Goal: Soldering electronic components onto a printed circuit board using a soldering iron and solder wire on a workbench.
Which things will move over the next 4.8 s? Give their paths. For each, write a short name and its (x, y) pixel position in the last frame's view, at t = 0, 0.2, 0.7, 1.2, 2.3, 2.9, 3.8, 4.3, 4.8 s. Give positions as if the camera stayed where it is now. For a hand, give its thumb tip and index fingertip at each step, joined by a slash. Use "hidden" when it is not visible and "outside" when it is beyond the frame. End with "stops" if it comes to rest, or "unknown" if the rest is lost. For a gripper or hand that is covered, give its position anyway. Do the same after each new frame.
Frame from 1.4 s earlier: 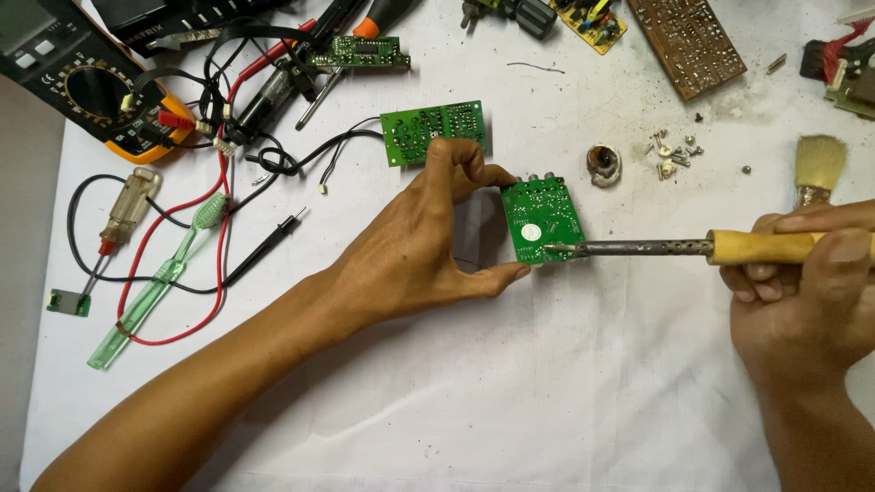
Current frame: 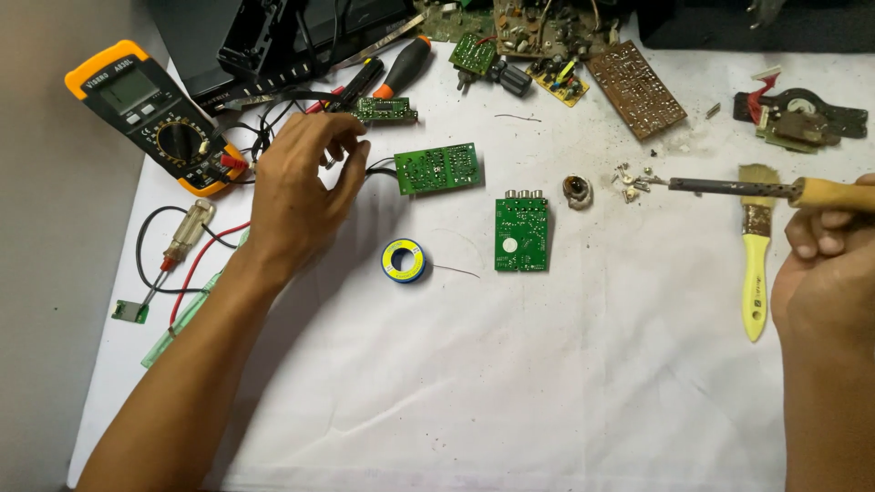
soldering iron with wooden handle: (796, 193) (805, 185) (786, 198) (775, 200) (714, 221) (675, 263) (638, 274) stops
short piece of solder wire: (518, 118) (518, 118) (518, 118) (525, 126) (491, 228) (494, 263) stops
left hand: (360, 144)/(362, 135) (438, 165)/(435, 142) (501, 120)/(500, 117) (498, 111)/(501, 121) (477, 230)/(492, 213) (465, 270)/(483, 252) (488, 263)/(479, 252) stops
right hand: (847, 215)/(860, 193) outside/(871, 188) outside/(851, 198) outside/(840, 198) (817, 196)/(775, 211) (760, 239)/(735, 254) (706, 256)/(699, 266) (698, 256)/(695, 266) (697, 255)/(693, 267)

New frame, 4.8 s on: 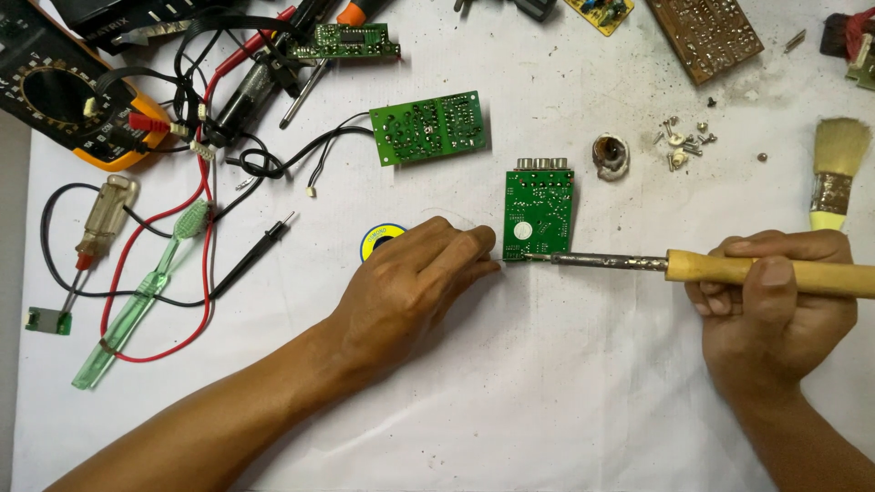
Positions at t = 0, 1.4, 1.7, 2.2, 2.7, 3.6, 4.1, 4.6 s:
right hand: (765, 251)/(753, 261) (764, 251)/(753, 258) (782, 244)/(759, 255) (771, 245)/(757, 256) (766, 248)/(753, 255) (772, 238)/(752, 255) (766, 241)/(748, 255) (775, 240)/(756, 254)

